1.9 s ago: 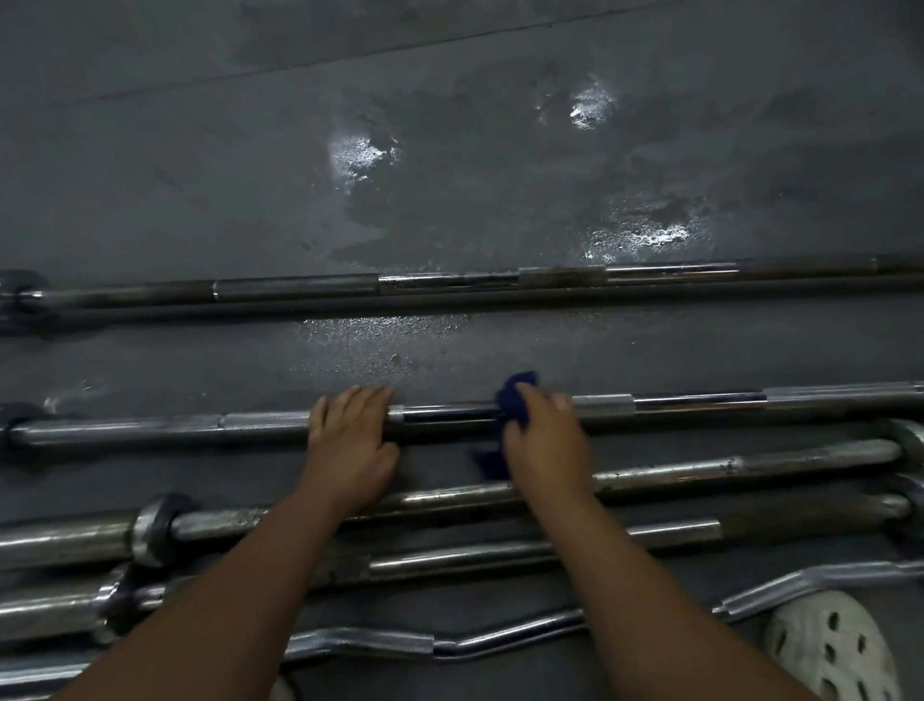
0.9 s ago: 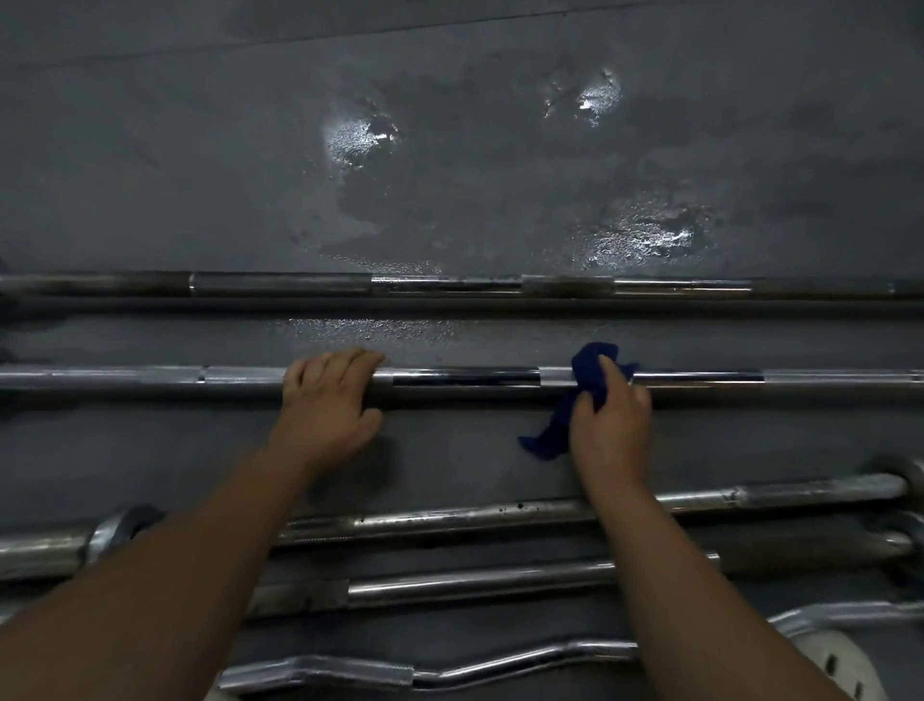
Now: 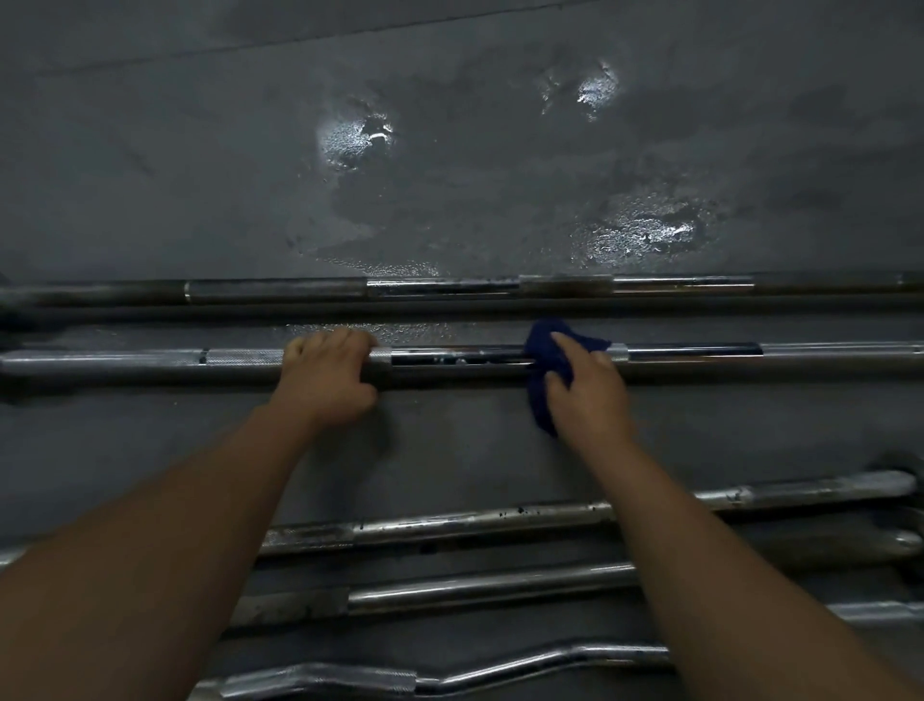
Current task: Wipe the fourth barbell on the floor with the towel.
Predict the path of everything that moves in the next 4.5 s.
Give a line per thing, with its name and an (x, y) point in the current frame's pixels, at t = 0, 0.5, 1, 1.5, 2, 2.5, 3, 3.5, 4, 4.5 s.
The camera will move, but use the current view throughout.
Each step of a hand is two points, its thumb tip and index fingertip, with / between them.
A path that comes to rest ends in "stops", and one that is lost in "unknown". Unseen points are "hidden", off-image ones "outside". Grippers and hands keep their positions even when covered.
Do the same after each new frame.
blue towel: (547, 354) (616, 364) (545, 393) (442, 418) (426, 425) (411, 445) (478, 392) (459, 350) (492, 360) (481, 361)
long shiny chrome barbell: (580, 353) (581, 360) (586, 410) (588, 432) (590, 437) (591, 457) (583, 390) (582, 347) (580, 350) (582, 357)
left hand: (366, 390)/(374, 344) (368, 408)/(374, 352) (366, 477)/(363, 405) (375, 481)/(367, 420) (371, 467)/(374, 433) (372, 504)/(375, 440) (367, 433)/(361, 367) (368, 404)/(361, 337) (369, 392)/(369, 341) (379, 406)/(381, 338)
right hand: (554, 371)/(559, 331) (623, 379)/(629, 347) (532, 415)/(533, 397) (432, 461)/(430, 418) (432, 460)/(424, 416) (416, 482)/(412, 438) (490, 411)/(489, 367) (464, 378)/(470, 331) (499, 374)/(512, 334) (478, 385)/(481, 347)

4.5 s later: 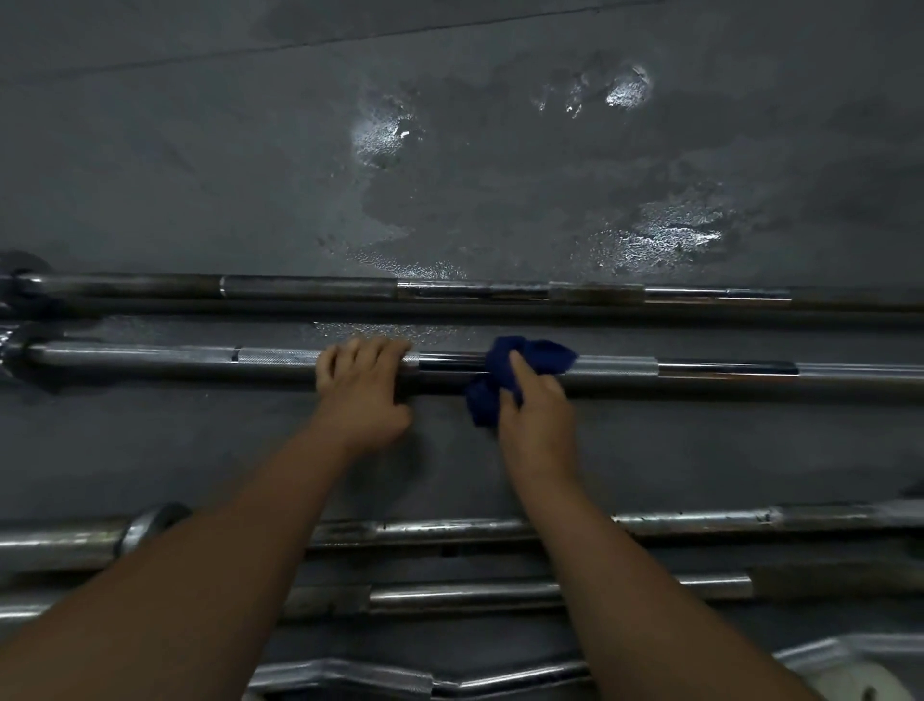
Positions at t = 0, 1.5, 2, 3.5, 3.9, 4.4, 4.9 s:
blue towel: (507, 367) (496, 381) (401, 427) (463, 349) (565, 403) (514, 447) (557, 422)
long shiny chrome barbell: (611, 367) (608, 400) (613, 457) (609, 367) (617, 403) (619, 455) (618, 411)
left hand: (404, 408)/(408, 341) (398, 430)/(406, 368) (392, 467)/(399, 415) (411, 401)/(413, 346) (392, 446)/(400, 395) (413, 477)/(424, 436) (396, 464)/(394, 391)
right hand: (504, 392)/(507, 353) (494, 413)/(501, 396) (400, 458)/(409, 440) (475, 382)/(462, 351) (576, 429)/(574, 382) (516, 464)/(521, 420) (576, 422)/(576, 401)

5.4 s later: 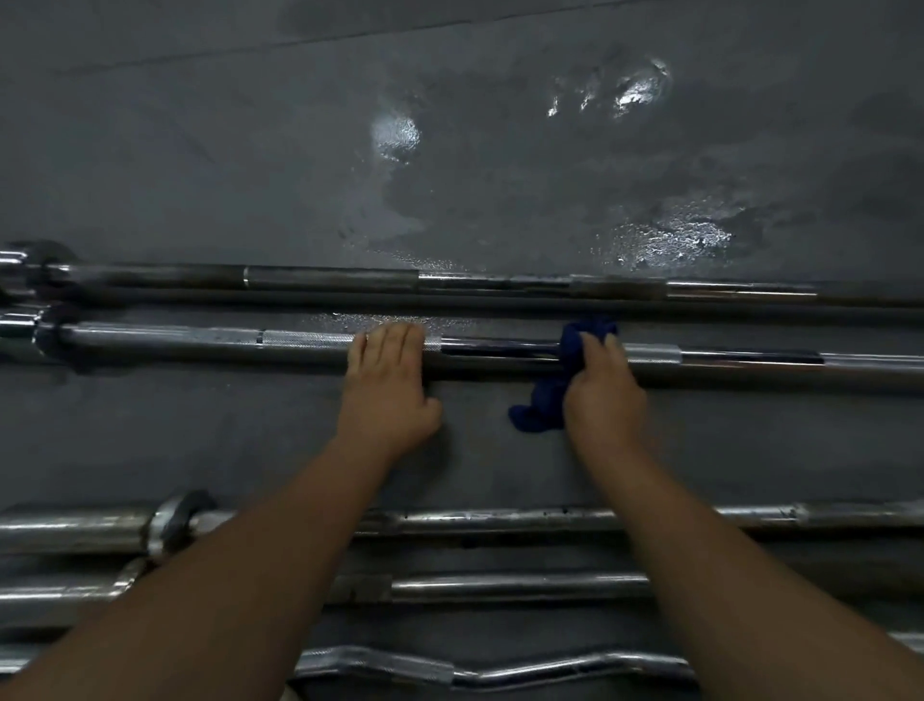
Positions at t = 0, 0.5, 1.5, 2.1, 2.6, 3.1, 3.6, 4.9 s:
blue towel: (566, 367) (492, 375) (485, 441) (530, 444) (576, 348) (491, 359) (571, 428) hidden
long shiny chrome barbell: (635, 354) (630, 392) (627, 433) (628, 434) (634, 360) (630, 375) (640, 398) (700, 410)
left hand: (429, 402)/(416, 331) (438, 421)/(427, 382) (437, 495)/(435, 425) (450, 484)/(440, 415) (426, 400)/(418, 340) (424, 394)/(432, 350) (413, 458)/(426, 387) outside
right hand: (597, 375)/(588, 336) (497, 408)/(495, 378) (506, 469)/(498, 427) (545, 456)/(539, 429) (574, 381)/(572, 349) (497, 399)/(489, 354) (606, 430)/(595, 411) unknown

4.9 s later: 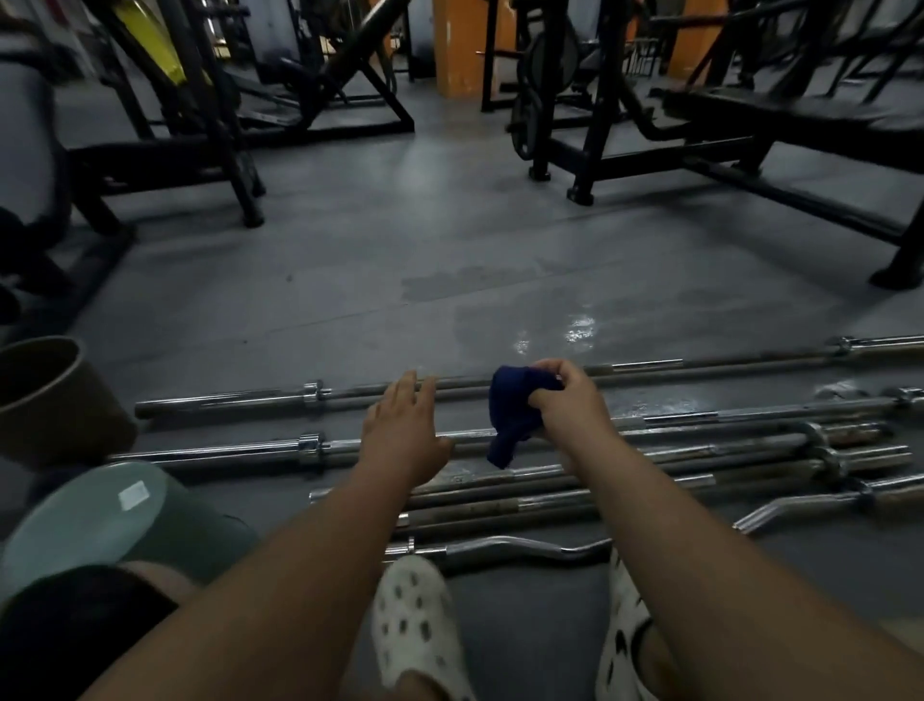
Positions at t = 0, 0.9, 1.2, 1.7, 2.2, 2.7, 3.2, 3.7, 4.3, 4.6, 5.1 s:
blue towel: (514, 403) (482, 415) (477, 423) (510, 399) (468, 396) (433, 416) (442, 430) (453, 437) (487, 421) (481, 430) (481, 432)
long shiny chrome barbell: (676, 419) (676, 419) (647, 442) (639, 421) (632, 416) (630, 424) (633, 434) (636, 435) (626, 414) (630, 423) (636, 437)
left hand: (451, 437)/(429, 369) (434, 451)/(425, 419) (446, 453)/(437, 422) (430, 433)/(427, 408) (432, 432)/(430, 413) (424, 436)/(428, 427) (404, 450)/(411, 436) (417, 442)/(413, 439) (408, 418)/(412, 420) (408, 424)/(409, 427) (414, 438)/(416, 442)
right hand: (537, 405)/(529, 374) (496, 412)/(495, 394) (475, 441)/(479, 419) (514, 416)/(512, 401) (464, 411)/(466, 403) (436, 425)/(436, 410) (449, 435)/(450, 423) (465, 437)/(461, 426) (481, 427)/(487, 418) (487, 421)/(497, 425) (497, 431)/(497, 424)

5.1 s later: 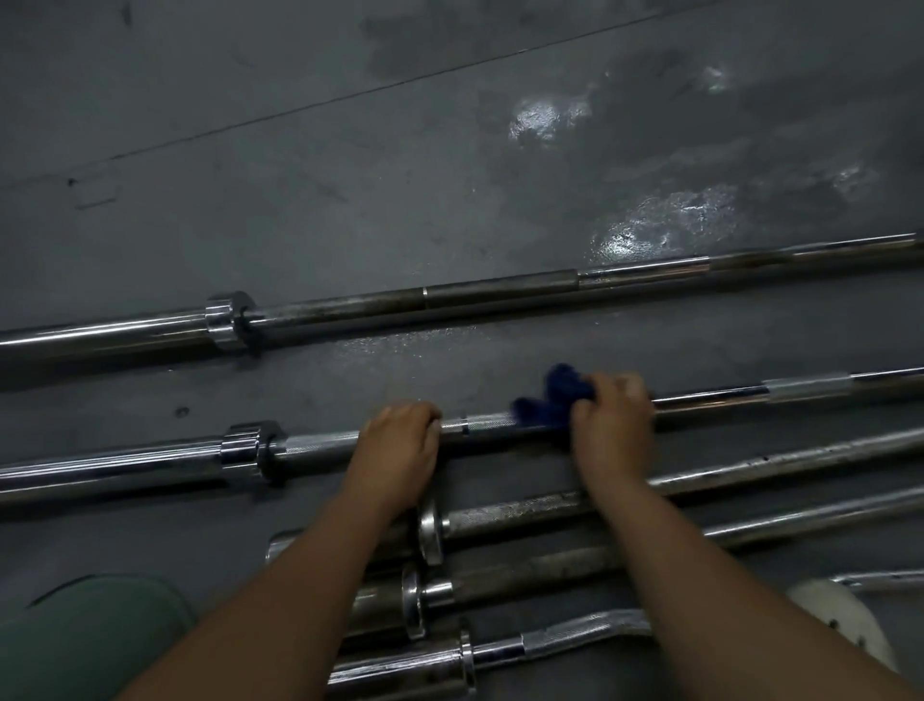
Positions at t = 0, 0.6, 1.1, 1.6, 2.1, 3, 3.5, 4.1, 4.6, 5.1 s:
blue towel: (556, 397) (481, 435) (539, 484) (596, 693) (471, 453) (425, 402) (422, 406) (306, 415) (330, 423) (290, 424)
long shiny chrome barbell: (807, 386) (806, 389) (812, 392) (812, 392) (812, 392) (780, 386) (768, 387) (644, 395) (653, 408) (618, 402)
left hand: (436, 418)/(438, 415) (439, 468)/(445, 419) (348, 565)/(350, 490) outside/(315, 629) (270, 466)/(323, 395) (283, 430)/(290, 410) (278, 458)/(292, 403) (271, 453)/(284, 382) (277, 496)/(269, 424) (217, 460)/(233, 407)
right hand: (590, 403)/(585, 381) (496, 467)/(484, 439) (526, 521)/(567, 461) outside/(651, 638) (477, 476)/(496, 409) (439, 434)/(428, 399) (427, 440)/(431, 399) (312, 457)/(306, 414) (330, 473)/(333, 430) (301, 440)/(300, 410)

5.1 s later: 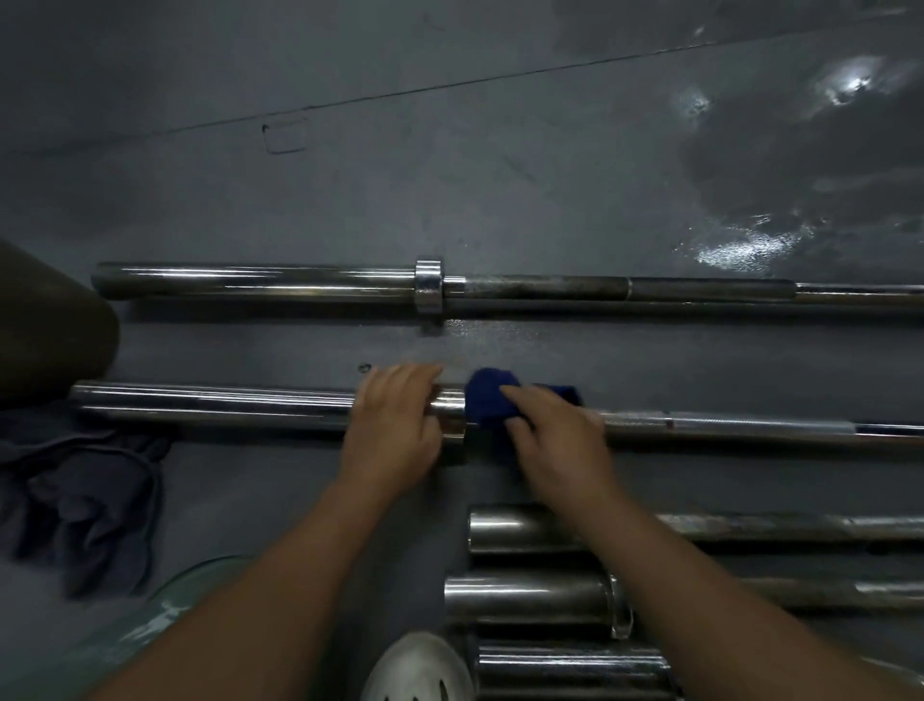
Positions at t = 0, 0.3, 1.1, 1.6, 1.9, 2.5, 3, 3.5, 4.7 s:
blue towel: (495, 397) (446, 370) (443, 396) (469, 428) (476, 423) (480, 381) (471, 395) (471, 397) (713, 434)
long shiny chrome barbell: (823, 429) (807, 423) (795, 432) (805, 445) (811, 440) (807, 414) (821, 403) (834, 416) outside
left hand: (426, 422)/(433, 371) (395, 442)/(401, 381) (395, 423)/(400, 393) (412, 388)/(409, 410) (419, 361)/(416, 395) (440, 361)/(438, 355) (443, 379)/(443, 357) (434, 381)/(444, 371) (472, 497)/(458, 415)
right hand: (510, 416)/(502, 385) (443, 396)/(437, 364) (447, 433)/(437, 394) (473, 462)/(471, 411) (480, 428)/(470, 408) (478, 419)/(485, 383) (488, 402)/(482, 375) (493, 416)/(478, 391) (744, 454)/(712, 416)

